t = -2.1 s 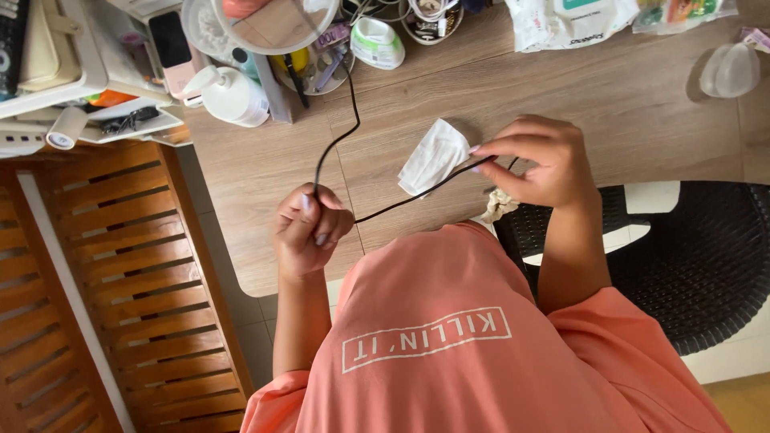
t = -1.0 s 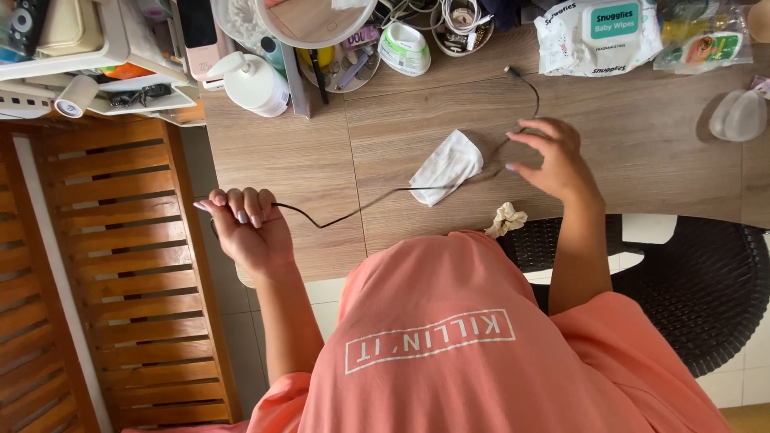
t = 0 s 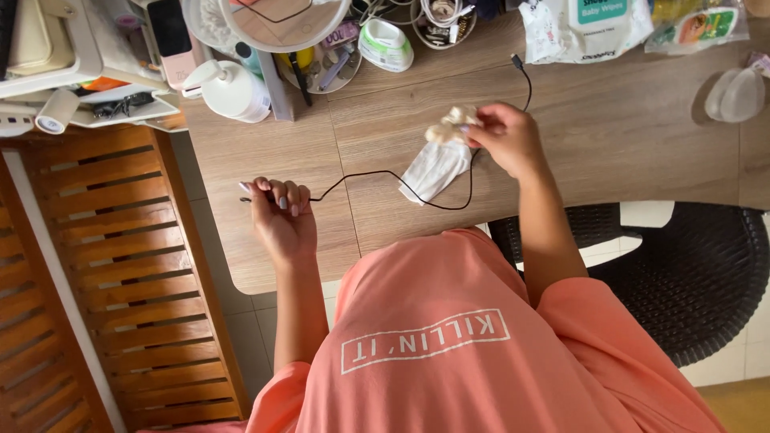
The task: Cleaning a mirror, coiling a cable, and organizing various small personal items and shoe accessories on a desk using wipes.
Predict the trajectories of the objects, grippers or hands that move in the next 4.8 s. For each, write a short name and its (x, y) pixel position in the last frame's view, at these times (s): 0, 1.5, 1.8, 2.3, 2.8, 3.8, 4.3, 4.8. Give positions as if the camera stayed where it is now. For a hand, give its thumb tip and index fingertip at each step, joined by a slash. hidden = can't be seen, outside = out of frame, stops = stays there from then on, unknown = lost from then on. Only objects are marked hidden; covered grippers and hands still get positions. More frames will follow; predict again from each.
black USB cable: (397, 177) (344, 176) (353, 162) (332, 197) (325, 204) (355, 184) (308, 194) (339, 194)
cream scrunchie: (452, 125) (313, 75) stops
left hand: (246, 187)/(265, 189) (319, 174)/(315, 161) (272, 167)/(302, 156) (267, 185)/(269, 194) (306, 179)/(327, 171) (345, 179)/(368, 168) (258, 168)/(286, 144) (330, 176)/(355, 170)
right hand: (469, 129)/(480, 114) (322, 146)/(310, 136) (320, 197)/(312, 195) (336, 184)/(352, 176) (309, 180)/(318, 173) (367, 145)/(388, 140) (348, 240)/(355, 248) (359, 159)/(374, 154)

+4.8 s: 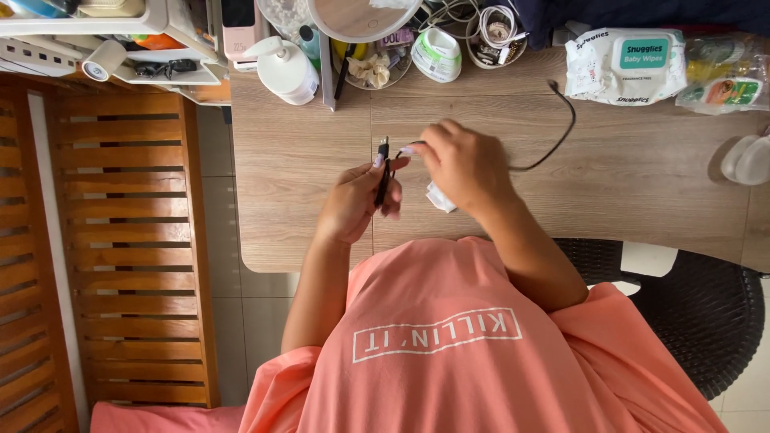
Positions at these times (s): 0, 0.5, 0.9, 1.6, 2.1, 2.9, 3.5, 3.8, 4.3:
black USB cable: (385, 180) (363, 174) (389, 194) (368, 166) (383, 194) (402, 178) (409, 183) (400, 188) (398, 164)
left hand: (380, 162)/(402, 161) (330, 152)/(361, 137) (390, 175)/(403, 199) (357, 158)/(382, 147) (387, 170)/(394, 198) (370, 174)/(376, 168) (326, 156)/(327, 149) (348, 156)/(354, 150) (415, 187)/(391, 155)
right hand: (412, 149)/(426, 148) (404, 207)/(403, 204) (423, 165)/(431, 160) (374, 206)/(366, 200) (394, 185)/(370, 153) (422, 167)/(423, 171) (427, 162)/(431, 179) (420, 167)/(422, 183) (418, 154)/(419, 153)

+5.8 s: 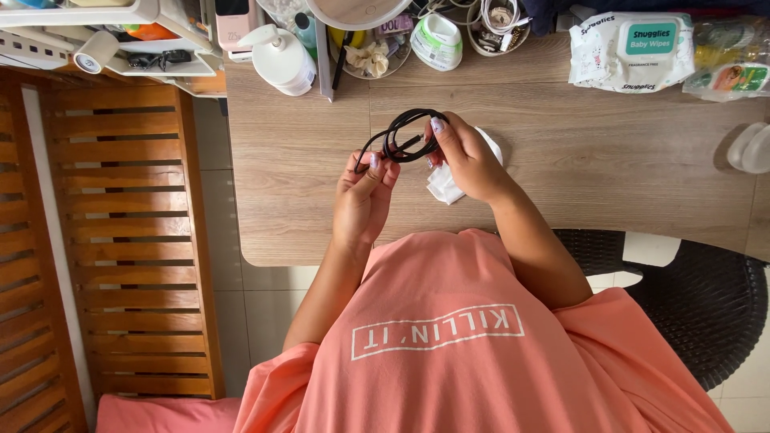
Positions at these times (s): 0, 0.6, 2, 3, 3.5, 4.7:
black USB cable: (410, 135) (393, 146) (395, 151) (384, 164) (399, 158) (412, 150)
left hand: (374, 159)/(375, 161) (399, 160)/(392, 149) (388, 160)/(382, 149) (370, 150)/(374, 140) (379, 156)/(384, 132) (405, 140)/(396, 133)
right hand: (437, 121)/(424, 141) (421, 128)/(407, 139) (456, 111)/(451, 119) (395, 173)/(393, 153) (412, 154)/(401, 149) (425, 149)/(425, 127)

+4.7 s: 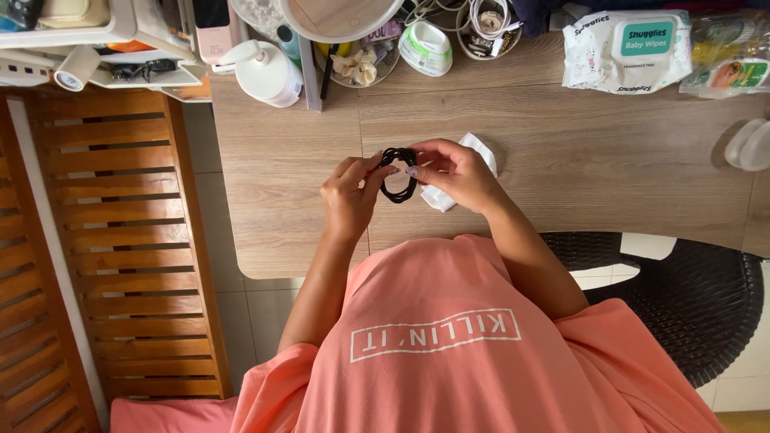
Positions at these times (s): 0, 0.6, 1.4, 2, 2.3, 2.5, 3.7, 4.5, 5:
black USB cable: (398, 174) (478, 49) (492, 13) (492, 18) (448, 67) (396, 105) (366, 56) stops
coiled white cable: (490, 18) (490, 18) (490, 18) (486, 19) (437, 68) (387, 113) (367, 69) stops
white wet wipe: (463, 168) (463, 168) (463, 168) (463, 168) (463, 168) (463, 168) (463, 168) (464, 161) (440, 216)
left hand: (391, 166)/(381, 159) (445, 107)/(438, 84) (457, 127)/(460, 115) (430, 147)/(432, 134) (396, 116)/(398, 103) (375, 107)/(375, 99) (340, 76)/(329, 57) (468, 191)/(482, 182) (457, 241)/(459, 213)
right hand: (412, 173)/(411, 149) (497, 46)/(509, 31) (514, 10)/(521, 6) (499, 13)/(517, 12) (459, 61)/(473, 54) (405, 98)/(414, 93) (384, 44)/(386, 53) (499, 185)/(507, 172) (504, 247)/(507, 236)

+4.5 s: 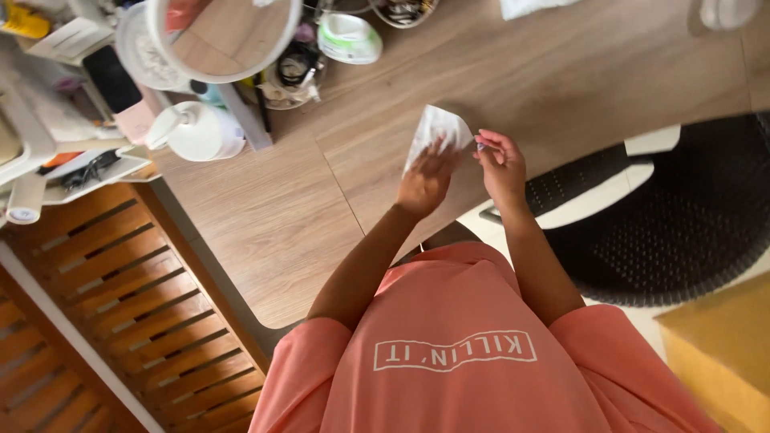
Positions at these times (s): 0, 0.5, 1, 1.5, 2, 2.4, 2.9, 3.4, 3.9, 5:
white wet wipe: (436, 137) (426, 196) (450, 178) (393, 105) (439, 37) outside (446, 88) stops
left hand: (451, 166)/(461, 152) (461, 218)/(452, 190) (498, 193)/(483, 169) (438, 112)/(421, 89) (477, 28)/outside outside (483, 72)/(482, 47) (464, 59)/(464, 33) (450, 42)/(454, 19) (278, 86)/(278, 84)
right hand: (480, 148)/(483, 131) (510, 208)/(509, 195) (565, 230)/(559, 216) (576, 199)/(569, 188) outside/(580, 5) outside outside outside (479, 19)/(483, 21) (425, 89)/(410, 71)

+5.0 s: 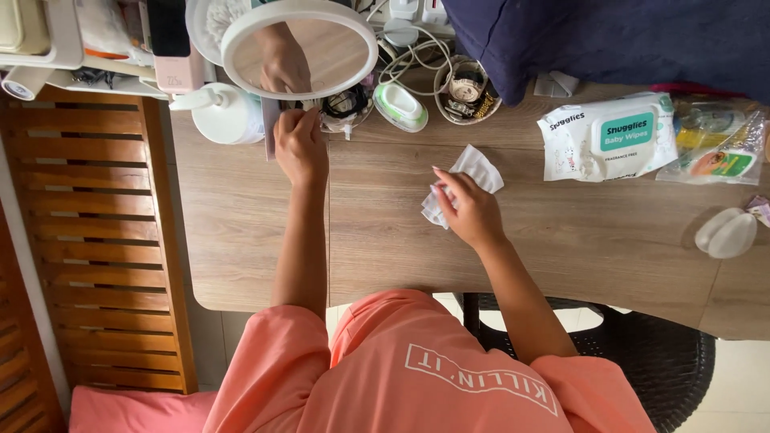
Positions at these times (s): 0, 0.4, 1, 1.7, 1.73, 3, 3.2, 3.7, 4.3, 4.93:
white wet wipe: (464, 184) (464, 184) (473, 174) (518, 100) (517, 104) (558, 135) (573, 100) (482, 219) (468, 148) (524, 239)
Snugglies baby wipes pack: (608, 137) (608, 137) (609, 133) (594, 177) (585, 189) (592, 258) (587, 264) (612, 215) (599, 122) (597, 120)
folded grey strip: (555, 84) (555, 84) (555, 84) (555, 84) (555, 84) (555, 84) (555, 84) (555, 84) (555, 84) (586, 190)
left hand: (315, 115)/(316, 112) (320, 112)/(321, 103) (496, 208)/(501, 176) (536, 122)/(542, 94) (539, 128)/(546, 100) (567, 161)/(590, 149) (598, 126)/(606, 102) (521, 254)/(528, 242) (489, 176)/(498, 150) (532, 258)/(553, 242)
right hand: (439, 191)/(433, 172) (533, 200)/(536, 189) (623, 139)/(604, 160) (616, 207)/(612, 219) (611, 216)/(607, 227) (615, 291)/(609, 301) (606, 299)/(604, 306) (638, 244)/(638, 254) (610, 154)/(600, 162) (603, 196)/(628, 190)

